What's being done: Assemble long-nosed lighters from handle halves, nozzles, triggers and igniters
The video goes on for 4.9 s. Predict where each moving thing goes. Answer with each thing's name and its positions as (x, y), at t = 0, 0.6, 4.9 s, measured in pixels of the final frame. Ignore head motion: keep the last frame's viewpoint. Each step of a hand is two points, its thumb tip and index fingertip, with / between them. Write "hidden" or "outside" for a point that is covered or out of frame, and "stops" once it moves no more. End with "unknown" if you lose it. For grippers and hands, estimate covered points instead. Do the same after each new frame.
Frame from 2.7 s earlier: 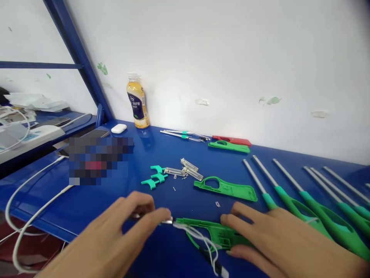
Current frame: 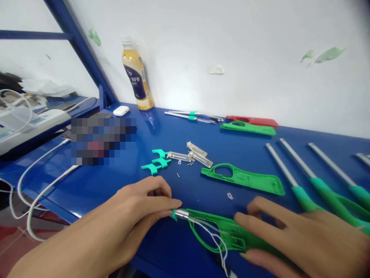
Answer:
metal nozzle with teal collar and wired igniter: (173, 214) (176, 214) (142, 207)
green handle half: (234, 234) (234, 233) (237, 222)
left hand: (159, 203)/(182, 210) (157, 201)/(185, 210) (209, 231)/(215, 206)

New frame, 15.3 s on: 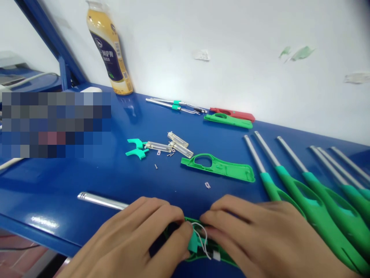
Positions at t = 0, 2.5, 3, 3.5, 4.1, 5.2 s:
metal nozzle with teal collar and wired igniter: (116, 205) (112, 207) (115, 204) (144, 211) stops
green handle half: (215, 246) (215, 233) (222, 234) (216, 231) stops
teal plastic trigger: (193, 242) (195, 236) (198, 234) (193, 229) stops
left hand: (169, 230)/(187, 237) (182, 231)/(188, 231) (182, 223)/(199, 215) (131, 193)/(163, 187) (137, 177)/(149, 174) (144, 151)/(153, 152)

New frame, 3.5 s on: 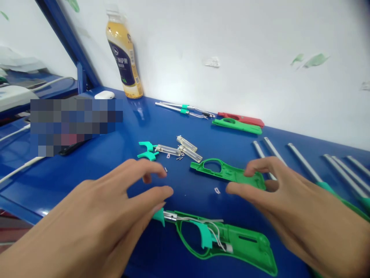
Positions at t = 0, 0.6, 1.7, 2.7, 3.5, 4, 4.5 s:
clear plastic fuel tank: (192, 154) (192, 154) (192, 154) (191, 152) (244, 164) (246, 170) (236, 195)
small pink rectangular clip: (217, 190) (217, 190) (217, 190) (217, 190) hidden hidden (200, 179)
left hand: (145, 195)/(176, 191) (150, 180)/(161, 177) (157, 155)/(164, 155) (160, 159)/(166, 165) (188, 194)/(212, 193) (186, 192)/(204, 197) (185, 174)/(210, 180)
right hand: (262, 192)/(228, 189) (245, 188)/(229, 174) (247, 184)/(228, 176) (194, 156)/(193, 154) (266, 171)/(247, 170) (259, 173)/(239, 161) (238, 187)/(223, 193)

